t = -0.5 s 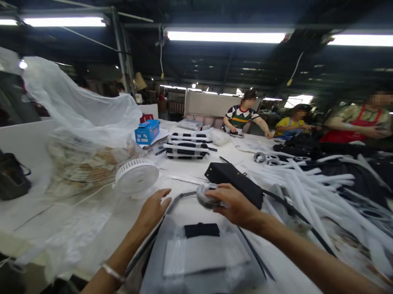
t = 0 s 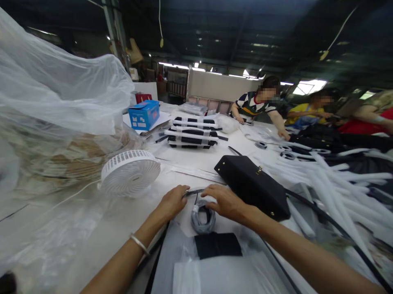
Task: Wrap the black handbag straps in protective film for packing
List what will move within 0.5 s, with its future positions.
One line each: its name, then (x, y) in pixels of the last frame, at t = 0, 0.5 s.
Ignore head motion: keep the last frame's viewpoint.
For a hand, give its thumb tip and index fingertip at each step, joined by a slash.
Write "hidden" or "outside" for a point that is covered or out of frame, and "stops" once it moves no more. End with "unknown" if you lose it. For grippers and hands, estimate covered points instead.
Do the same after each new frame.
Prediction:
coiled strap in film: (203, 217) (198, 209)
left hand: (183, 199)/(189, 189) (189, 192)/(191, 195)
right hand: (207, 205)/(200, 198) (198, 202)/(200, 199)

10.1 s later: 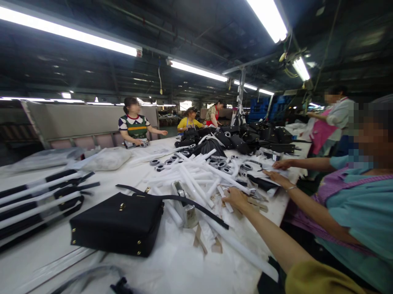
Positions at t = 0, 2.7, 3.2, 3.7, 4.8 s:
brown and white paper strip: hidden (129, 185) (131, 183) (131, 179) outside
right hand: (225, 199)/(228, 195) (153, 179)/(154, 180) (132, 185)/(135, 183) (130, 184)/(132, 180) outside

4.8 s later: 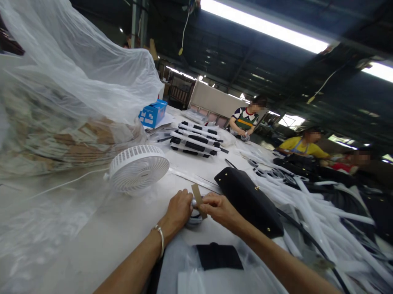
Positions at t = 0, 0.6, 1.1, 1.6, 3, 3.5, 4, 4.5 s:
brown and white paper strip: (196, 196) (203, 205) (193, 227) (190, 232) (196, 209) (197, 206) hidden hidden
right hand: (199, 206)/(201, 213) (209, 209)/(204, 203) (199, 221)/(202, 218) (192, 223)/(192, 227) (196, 212)/(194, 213) (201, 211)/(198, 215) (193, 204)/(191, 202) (191, 192)/(198, 196)

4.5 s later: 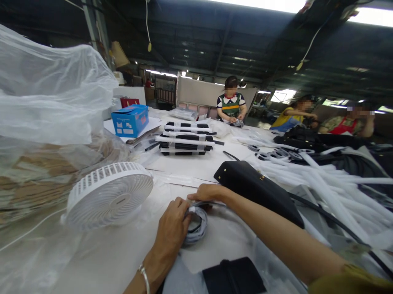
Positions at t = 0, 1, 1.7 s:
film-wrapped handbag: (230, 279) (230, 279) (233, 289)
coiled strap in film: (193, 225) (194, 226) (203, 235)
left hand: (187, 214)/(191, 211) (185, 216)/(187, 210) (198, 216)/(197, 221)
right hand: (190, 200)/(199, 202) (192, 215)/(189, 217) (202, 217)/(200, 224)

